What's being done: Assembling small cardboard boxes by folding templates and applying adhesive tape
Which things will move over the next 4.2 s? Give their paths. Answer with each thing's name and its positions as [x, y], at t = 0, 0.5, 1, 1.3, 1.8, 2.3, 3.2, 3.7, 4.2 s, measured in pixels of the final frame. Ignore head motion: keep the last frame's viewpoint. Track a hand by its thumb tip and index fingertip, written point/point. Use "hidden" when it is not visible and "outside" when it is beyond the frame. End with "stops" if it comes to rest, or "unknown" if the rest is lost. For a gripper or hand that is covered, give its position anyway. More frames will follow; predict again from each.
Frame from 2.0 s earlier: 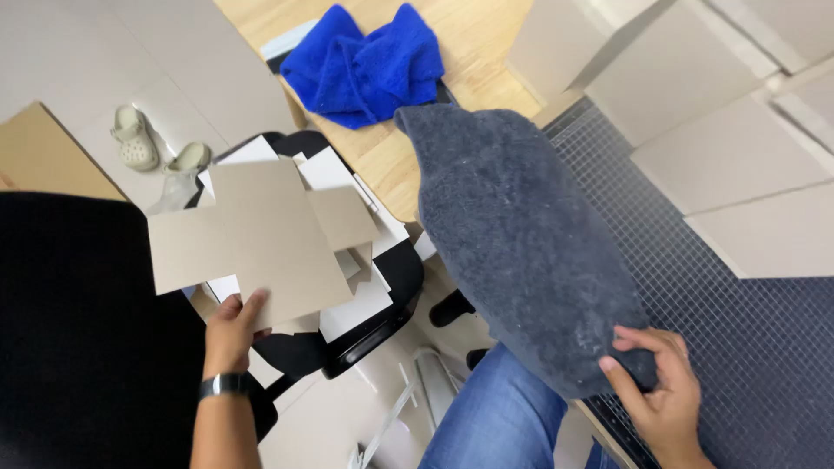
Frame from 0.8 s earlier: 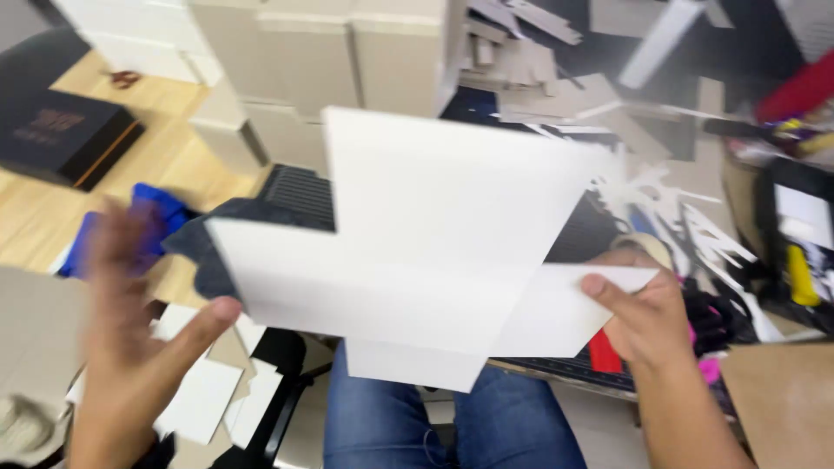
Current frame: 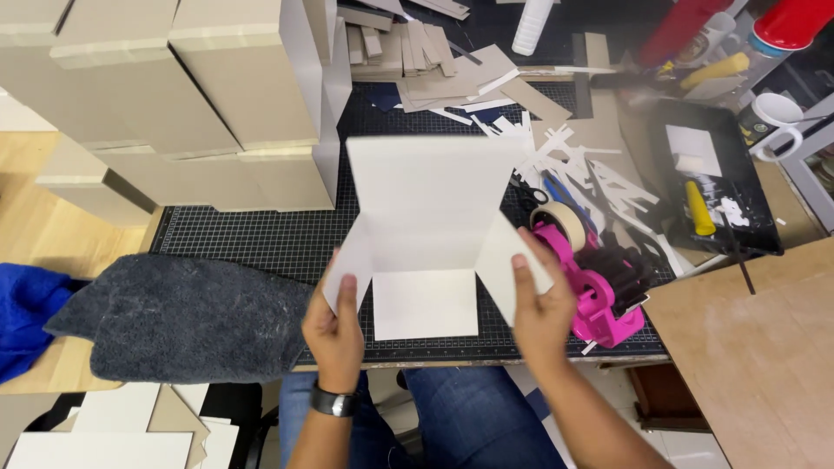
cross-shaped cardboard box template: [427, 241] [436, 258] [427, 276] [425, 277] [424, 280] [427, 271] [424, 277] [442, 268] [433, 265]
thin glue brush: [738, 254] [738, 254] [738, 254] [738, 254] [738, 254] [768, 225] [788, 229] outside [596, 256]
left hand: [350, 283]/[340, 260] [435, 247]/[418, 192] [460, 291]/[480, 258] [464, 311]/[485, 268] [461, 318]/[481, 270] [466, 315]/[470, 269] [450, 301]/[462, 263] [472, 231]/[437, 235] [474, 210]/[435, 219]
right hand: [516, 263]/[521, 237] [492, 286]/[500, 254] [492, 292]/[493, 262] [475, 304]/[500, 262] [719, 262]/[778, 252] [777, 217]/[770, 220] [800, 221]/[791, 222] [822, 234]/[804, 232] [586, 247]/[565, 244]

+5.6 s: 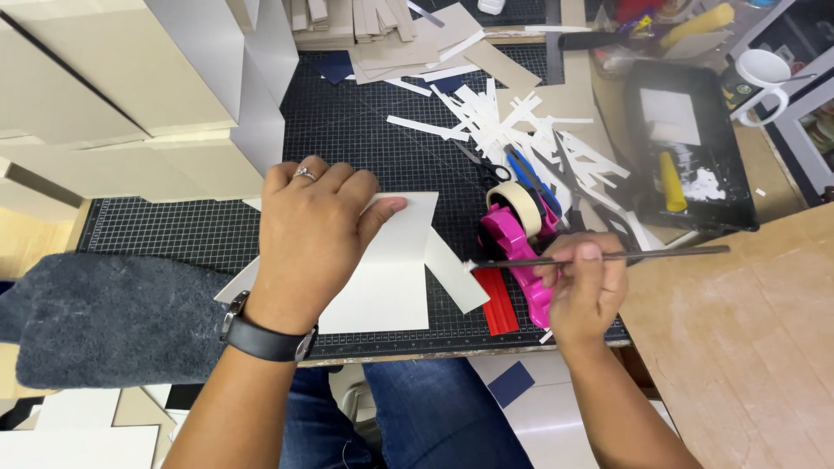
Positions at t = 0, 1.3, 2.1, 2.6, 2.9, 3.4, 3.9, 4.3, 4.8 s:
thin glue brush: [597, 257] [618, 279] [588, 260] [580, 262] [603, 288] [610, 300] [619, 298] [648, 314] [738, 219]
right hand: [583, 247]/[559, 254] [604, 264]/[580, 273] [577, 249]/[556, 253] [572, 252]/[550, 258] [597, 278]/[574, 283] [607, 291]/[579, 291] [610, 288]/[581, 290] [649, 301]/[620, 308] [729, 205]/[734, 197]

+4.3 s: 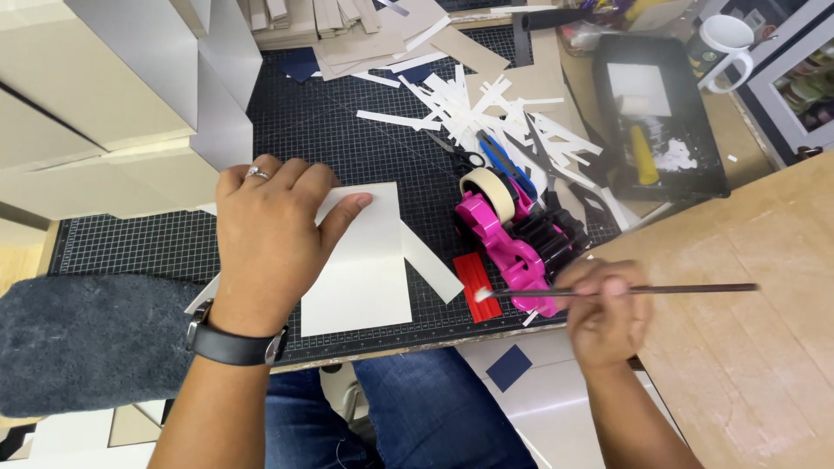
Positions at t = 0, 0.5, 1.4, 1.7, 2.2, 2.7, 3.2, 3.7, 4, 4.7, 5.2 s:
cross-shaped cardboard box template: [339, 258] [340, 252] [326, 270] [324, 259] [321, 263] [332, 265] [332, 270] [328, 250] stops
thin glue brush: [618, 290] [712, 189] [674, 197] stops
left hand: [369, 195]/[320, 200] [358, 198]/[323, 196] [352, 210]/[328, 192] [355, 276]/[358, 251] [361, 329]/[399, 288] [357, 294]/[346, 206] [347, 243]/[375, 217] [362, 296]/[389, 244] stops
right hand: [618, 278]/[592, 286] [701, 176]/[705, 168] [436, 344]/[403, 236] [414, 358]/[406, 250] [401, 353]/[408, 248] [400, 360]/[403, 247] [398, 345]/[415, 233] [377, 328]/[417, 224] [377, 328]/[422, 229] [376, 329]/[417, 238] [378, 329]/[419, 236]

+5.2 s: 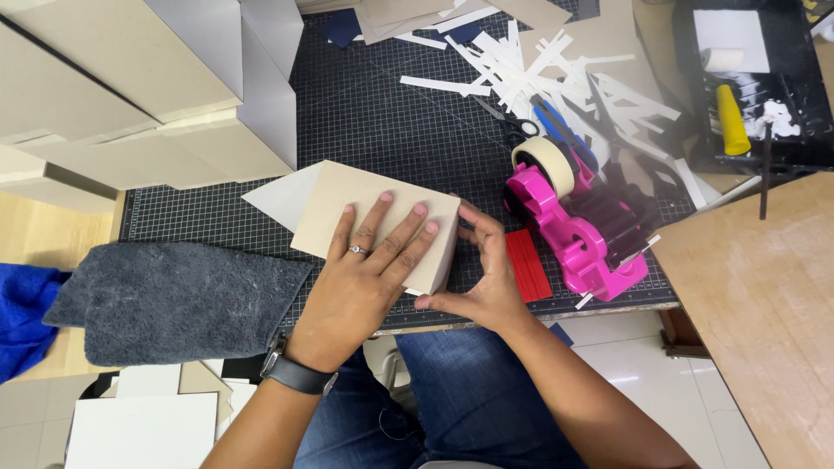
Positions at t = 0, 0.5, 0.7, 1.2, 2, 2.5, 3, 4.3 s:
left hand: [410, 270]/[436, 226] [429, 302]/[436, 230] [428, 302]/[434, 230] [430, 304]/[435, 232] [429, 307]/[434, 234] [422, 289]/[427, 249] [426, 281]/[428, 272] [428, 286]/[432, 266]
right hand: [421, 307]/[465, 212] [424, 304]/[460, 237] [421, 304]/[453, 247] [424, 305]/[453, 251] [425, 304]/[453, 252] [421, 309]/[453, 248] [419, 308]/[455, 250] [419, 310]/[457, 242]

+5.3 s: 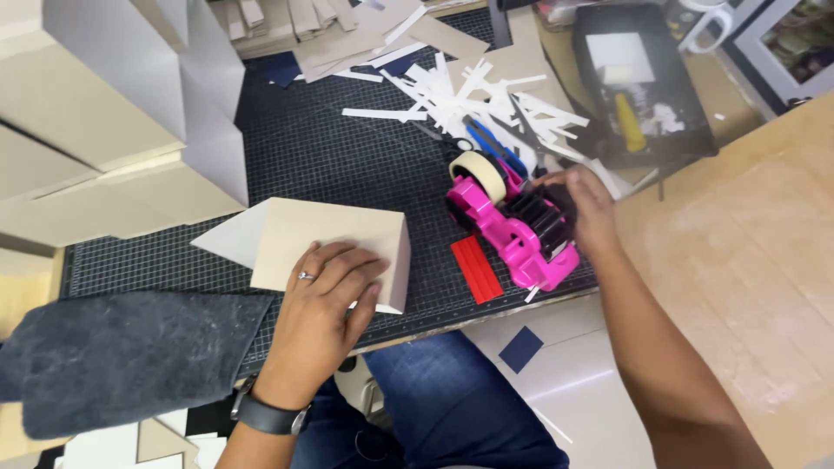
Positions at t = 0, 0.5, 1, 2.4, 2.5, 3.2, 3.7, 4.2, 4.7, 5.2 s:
pink tape dispenser: [512, 224] [504, 203] [491, 193] stops
piece of masking tape: hidden hidden [516, 200] [402, 278] [402, 278] [404, 279] [402, 280] [404, 279] [407, 281] [412, 284]
left hand: [377, 286]/[386, 264] [377, 288]/[387, 266] [376, 288]/[385, 266] [372, 277]/[382, 262] [374, 277]/[383, 262] [379, 284]/[383, 263] [378, 283]/[383, 262] [387, 270]/[383, 259] [371, 316]/[384, 271] [375, 299]/[381, 268]
right hand: [568, 169]/[548, 180] [552, 161]/[536, 170] [524, 157]/[526, 169] [416, 285]/[409, 278] [416, 285]/[409, 280] [415, 285]/[407, 282] [414, 287]/[407, 283] [415, 285]/[409, 282] stops

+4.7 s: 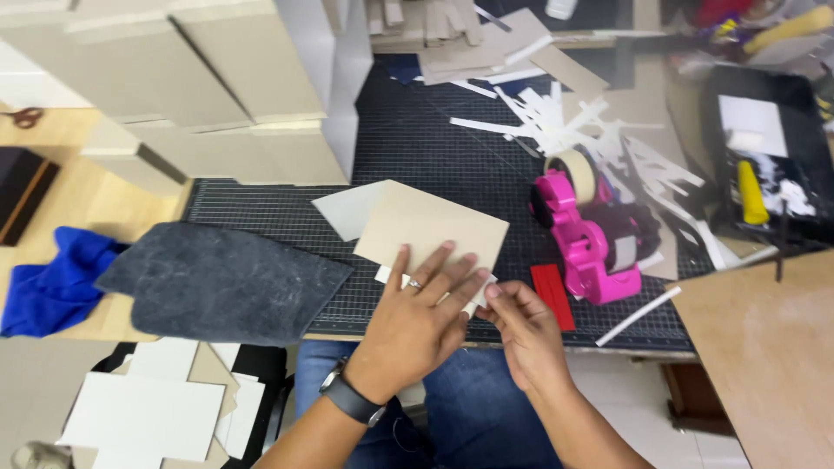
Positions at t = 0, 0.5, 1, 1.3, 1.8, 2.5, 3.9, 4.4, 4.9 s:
piece of masking tape: [624, 253] [624, 253] [624, 253] [624, 253] [624, 253] [624, 253] [501, 237] stops
left hand: [461, 314]/[487, 276] [469, 300]/[484, 272] [481, 320]/[482, 271] [508, 301]/[487, 273] [487, 289]/[487, 266] [473, 270]/[490, 254] [495, 230]/[495, 224] [498, 237]/[498, 225] [503, 226]/[493, 223]
right hand: [492, 294]/[492, 298] [493, 294]/[492, 300] [490, 289]/[502, 286] [501, 285]/[509, 274] [497, 268]/[507, 267] [648, 238]/[668, 241] [520, 243]/[510, 238] [519, 243]/[510, 240] [513, 240]/[508, 242]

